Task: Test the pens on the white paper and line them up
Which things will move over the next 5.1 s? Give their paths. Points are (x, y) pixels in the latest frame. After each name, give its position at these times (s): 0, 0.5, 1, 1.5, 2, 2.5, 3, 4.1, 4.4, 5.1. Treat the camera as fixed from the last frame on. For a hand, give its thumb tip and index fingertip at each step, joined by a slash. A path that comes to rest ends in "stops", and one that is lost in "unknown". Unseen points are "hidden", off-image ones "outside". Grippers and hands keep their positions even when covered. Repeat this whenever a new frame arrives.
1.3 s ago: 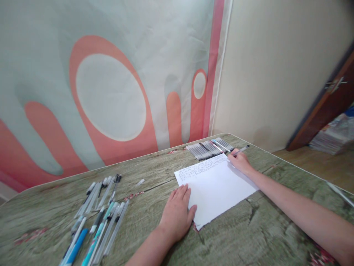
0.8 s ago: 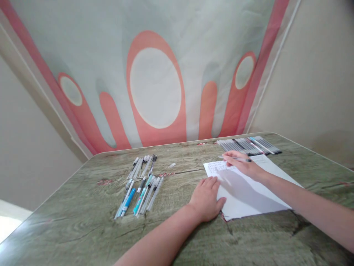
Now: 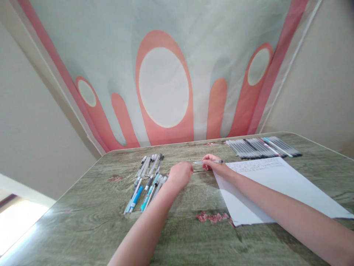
left hand: (191, 173)/(192, 174) (179, 173)/(179, 173) (179, 173)/(179, 174) (201, 168)/(199, 169) (191, 162)/(189, 160) (192, 162)/(189, 160) stops
right hand: (203, 162)/(203, 162) (204, 162)/(203, 163) (204, 162)/(203, 163) (206, 159)/(206, 159) (211, 156)/(207, 155) (208, 157)/(204, 158) stops

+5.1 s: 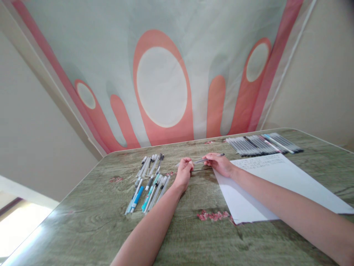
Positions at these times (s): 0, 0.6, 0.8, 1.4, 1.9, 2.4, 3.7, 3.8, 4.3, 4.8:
clear gel pen with black end: (208, 159) (208, 158) (208, 158) (210, 156) (210, 157) (206, 158) (204, 160) (204, 161) (202, 166) (199, 166)
translucent pen cap: hidden hidden hidden (179, 161) (175, 156) (186, 158) (190, 159) (190, 159) (188, 159) (186, 159)
left hand: (192, 162)/(191, 161) (193, 162)/(191, 160) (190, 160)/(191, 159) (181, 165)/(181, 161) (176, 155)/(174, 151) (186, 159)/(182, 157) (191, 161)/(186, 157) (192, 161)/(186, 157) (194, 161)/(186, 157) (191, 161)/(184, 156)
right hand: (207, 157)/(204, 159) (207, 158)/(203, 159) (207, 157)/(204, 157) (209, 155)/(206, 155) (208, 155)/(206, 156) (208, 156)/(204, 156) (205, 160)/(198, 159) (204, 162)/(197, 161) (203, 169)/(194, 169) (200, 172)/(192, 168)

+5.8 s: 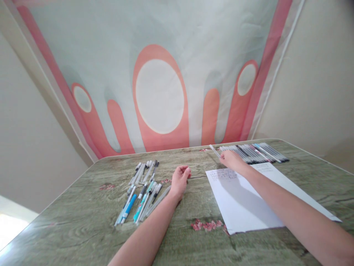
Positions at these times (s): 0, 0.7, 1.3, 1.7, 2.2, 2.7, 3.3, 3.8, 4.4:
clear gel pen with black end: (218, 154) (224, 154) (225, 157) stops
translucent pen cap: (212, 148) (219, 149) stops
clear pen barrel: (159, 200) (159, 200) (159, 200) (159, 200) (159, 200) (162, 197) (180, 192) (184, 179) (188, 177)
thin black ink refill: hidden hidden hidden hidden hidden hidden (190, 188) (187, 172) (190, 171)
left hand: (190, 169)/(188, 168) (192, 170)/(191, 173) (186, 184)/(187, 186) (155, 197)/(156, 192) (162, 199)/(161, 191) (163, 200)/(167, 193) (186, 193)/(187, 191) (189, 175)/(189, 173) (191, 172)/(191, 171)
right hand: (222, 159)/(223, 162) (229, 158)/(231, 158) (217, 159)/(219, 160) (200, 177)/(200, 179) (198, 180)/(197, 179) (198, 180)/(196, 180) (199, 180)/(197, 181) (198, 174)/(196, 176) (193, 181)/(196, 188)

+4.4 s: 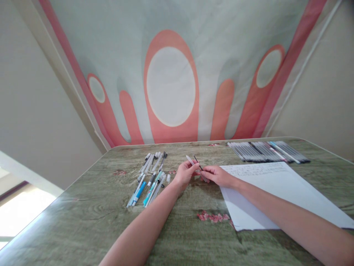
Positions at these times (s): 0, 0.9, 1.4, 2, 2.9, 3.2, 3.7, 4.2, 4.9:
clear pen barrel: (196, 168) (171, 159) (173, 159) (194, 161) (201, 161) (202, 160) (197, 157) (190, 151) (187, 160)
thin black ink refill: (199, 163) (199, 164) (198, 165) (199, 161) (202, 161) (204, 160) (198, 157) (191, 151) (187, 160)
small black pen end plug: (163, 186) (163, 186) (163, 186) (163, 186) (163, 186) (163, 186) hidden hidden (200, 158)
left hand: (199, 164)/(199, 163) (167, 156)/(170, 156) (171, 155)/(174, 156) (192, 160)/(196, 161) (196, 159)/(204, 160) (196, 157)/(206, 159) (191, 154)/(202, 154) (184, 150)/(193, 149) (185, 158)/(188, 159)
right hand: (201, 173)/(203, 180) (204, 168)/(202, 168) (204, 168)/(202, 169) (209, 162)/(207, 160) unknown

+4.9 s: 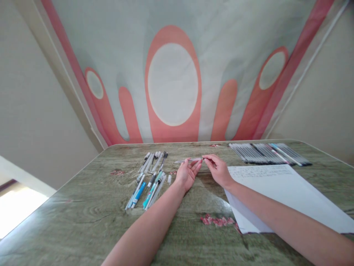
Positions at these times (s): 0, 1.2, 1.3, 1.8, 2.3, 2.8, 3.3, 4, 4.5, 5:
right hand: (207, 161)/(202, 158) (206, 161)/(203, 160) (206, 161)/(203, 160) (206, 160)/(207, 166) (205, 162)/(205, 165) (206, 161)/(207, 169) (205, 162)/(205, 167) stops

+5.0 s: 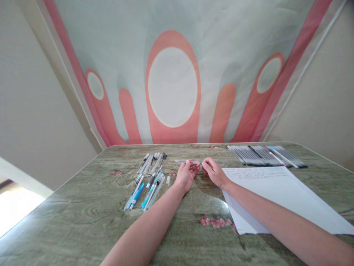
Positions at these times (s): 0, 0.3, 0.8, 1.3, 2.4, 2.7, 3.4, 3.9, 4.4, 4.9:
clear pen barrel: (189, 162) (190, 161) (190, 162) (195, 162) (251, 151) (299, 164) (317, 168) stops
small black pen end plug: (202, 163) (202, 163) (202, 163) (206, 166) (261, 150) (316, 163) (340, 169) (337, 166) stops
left hand: (189, 160)/(191, 161) (189, 160)/(191, 161) (190, 160)/(192, 161) (195, 161)/(197, 161) (233, 207)/(239, 198) (232, 204)/(240, 199) (232, 201)/(240, 197) (232, 200)/(239, 197) unknown
right hand: (204, 163)/(203, 168) (204, 162)/(204, 170) (204, 162)/(205, 171) (206, 158)/(203, 166) (238, 152)/(237, 155) (279, 163)/(279, 163) (299, 167)/(300, 171) stops

